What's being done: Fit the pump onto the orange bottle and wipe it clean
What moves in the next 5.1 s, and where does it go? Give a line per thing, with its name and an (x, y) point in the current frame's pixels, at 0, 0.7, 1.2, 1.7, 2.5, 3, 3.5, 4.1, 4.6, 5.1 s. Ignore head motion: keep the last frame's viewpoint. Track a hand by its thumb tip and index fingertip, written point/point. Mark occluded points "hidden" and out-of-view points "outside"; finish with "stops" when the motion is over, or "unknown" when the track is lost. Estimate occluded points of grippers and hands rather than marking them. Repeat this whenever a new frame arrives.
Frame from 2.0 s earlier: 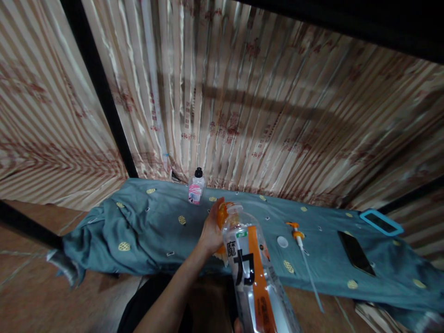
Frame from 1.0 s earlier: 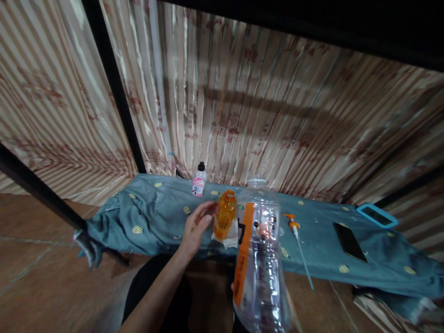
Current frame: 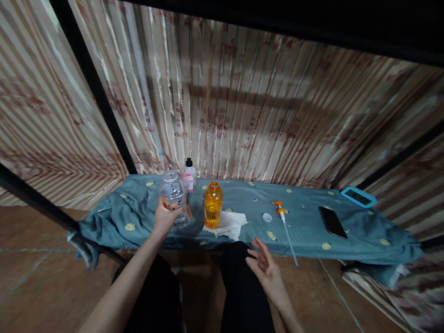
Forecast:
orange pump head with tube: (282, 212) (281, 212) (285, 215) (276, 197) (270, 145) (219, 179) stops
left hand: (187, 206)/(173, 198) (184, 213)/(168, 202) (210, 230)/(202, 212) (223, 211)/(211, 191) (221, 214)/(211, 191) stops
right hand: (250, 256)/(256, 240) (277, 216)/(284, 217) (283, 214)/(285, 220) (274, 191)/(274, 192) (258, 151)/(262, 149) (216, 190)/(214, 182) (216, 193)/(215, 183) (214, 193)/(214, 181) (215, 190)/(211, 186) (213, 191)/(213, 188)

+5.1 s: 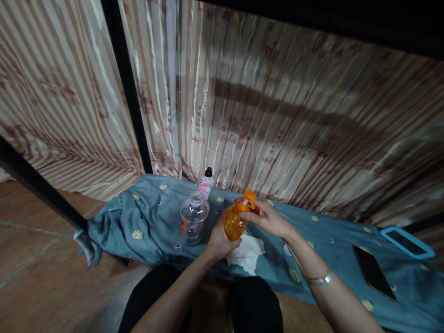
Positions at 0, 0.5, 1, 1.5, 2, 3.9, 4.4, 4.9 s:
right hand: (238, 214)/(236, 209) (237, 219)/(237, 205) (240, 209)/(239, 201) (238, 215)/(234, 202) (235, 211)/(237, 205) outside/(159, 312) (172, 322)/(166, 308) (243, 247)/(243, 235)

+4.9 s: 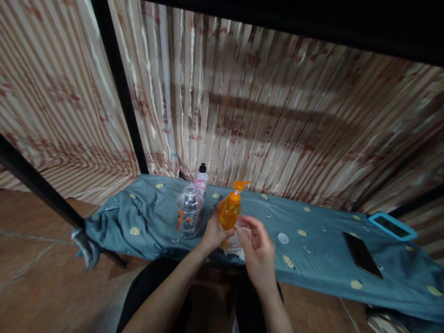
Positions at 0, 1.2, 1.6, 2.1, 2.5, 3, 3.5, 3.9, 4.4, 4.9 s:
right hand: (234, 230)/(235, 220) (231, 203)/(230, 193) (230, 203)/(231, 191) (228, 203)/(231, 192) (225, 202)/(233, 194) (225, 202)/(233, 193) (226, 202)/(231, 194) (228, 199)/(230, 195) (222, 215)/(231, 200) (223, 223)/(232, 198)

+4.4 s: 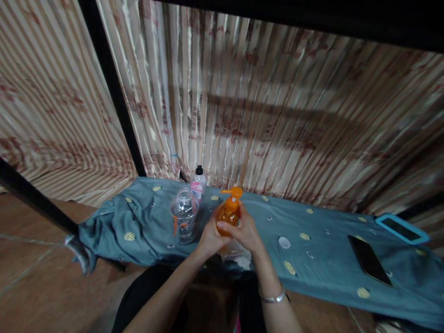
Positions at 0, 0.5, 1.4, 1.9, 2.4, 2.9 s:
orange bottle: (228, 218) (228, 216) (251, 196) (254, 193) stops
orange pump head with tube: (234, 199) (235, 198) (264, 173) (266, 172) stops
left hand: (232, 233)/(226, 206) (233, 235)/(222, 201) (238, 242)/(226, 211) (234, 238)/(226, 211) (235, 241)/(225, 214) (239, 229)/(228, 206)
right hand: (217, 222)/(227, 204) (219, 229)/(229, 202) (248, 187)/(263, 179) (249, 193)/(266, 179) (250, 190)/(270, 182) (248, 194)/(268, 187)

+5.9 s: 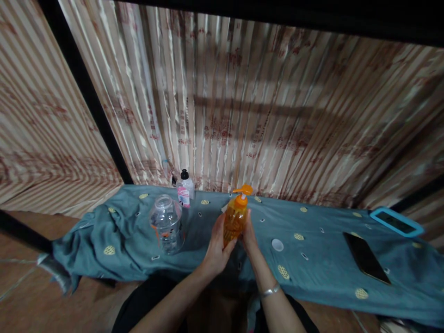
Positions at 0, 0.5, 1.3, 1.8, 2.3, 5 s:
orange bottle: (235, 221) (230, 217) (232, 227) (233, 227) (225, 223) (231, 222)
white tissue: (226, 207) (244, 203) (251, 211) (250, 219) (233, 217) (245, 216)
left hand: (234, 238)/(226, 214) (237, 231)/(229, 206) (236, 243)/(225, 215) (242, 239)/(235, 216) (229, 226)/(225, 214) unknown
right hand: (248, 207)/(231, 209) (245, 211)/(239, 199) (241, 209)/(243, 206) (259, 208)/(246, 212) (233, 216)/(234, 207) (250, 208)/(239, 208)

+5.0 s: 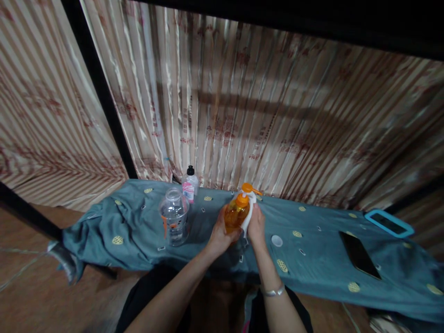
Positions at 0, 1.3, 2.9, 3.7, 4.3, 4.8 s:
orange bottle: (235, 216) (235, 211) (230, 218) (230, 222) (217, 210) (225, 216)
orange pump head with tube: (245, 193) (246, 193) (237, 196) (237, 196) (222, 182) (232, 185)
white tissue: (249, 211) (248, 212) (244, 217) (249, 227) (243, 237) (232, 259)
right hand: (254, 203)/(243, 204) (241, 214)/(250, 207) (248, 205)/(235, 205) (249, 223)/(244, 223) (234, 252)/(228, 244) (230, 252)/(230, 246)

